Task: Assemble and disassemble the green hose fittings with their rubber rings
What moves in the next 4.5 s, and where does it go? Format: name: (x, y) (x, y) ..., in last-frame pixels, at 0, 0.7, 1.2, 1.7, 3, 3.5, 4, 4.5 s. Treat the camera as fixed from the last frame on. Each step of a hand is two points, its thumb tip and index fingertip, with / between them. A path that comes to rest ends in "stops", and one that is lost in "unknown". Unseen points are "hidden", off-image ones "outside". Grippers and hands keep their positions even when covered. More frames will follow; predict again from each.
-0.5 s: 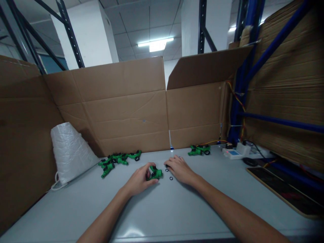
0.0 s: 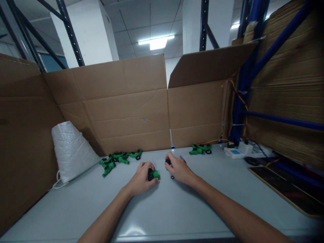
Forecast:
black ring-shaped collar: (168, 162) (162, 167) (160, 169) stops
left hand: (156, 180)/(155, 172) (157, 178)/(157, 173) (158, 174)/(157, 171) stops
right hand: (167, 164)/(166, 161) (165, 170)/(159, 168) (162, 174)/(156, 171) (160, 170)/(155, 169) (159, 170)/(160, 171) (160, 171)/(163, 177) (160, 168)/(159, 170) (159, 172)/(159, 170)

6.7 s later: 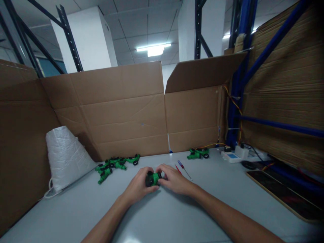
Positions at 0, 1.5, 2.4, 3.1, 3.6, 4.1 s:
right hand: (161, 181)/(157, 176) (158, 175)/(157, 172) (157, 178)/(159, 176) (157, 179)/(157, 174) (157, 179)/(157, 174) (157, 175)/(159, 175)

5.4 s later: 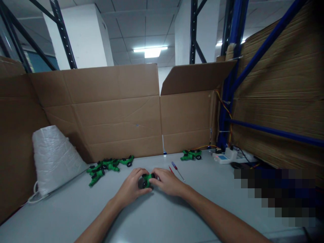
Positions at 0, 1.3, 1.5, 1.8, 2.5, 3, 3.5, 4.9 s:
left hand: (152, 190)/(150, 175) (148, 173)/(147, 175) (148, 173)/(147, 178) (149, 174)/(147, 178) stops

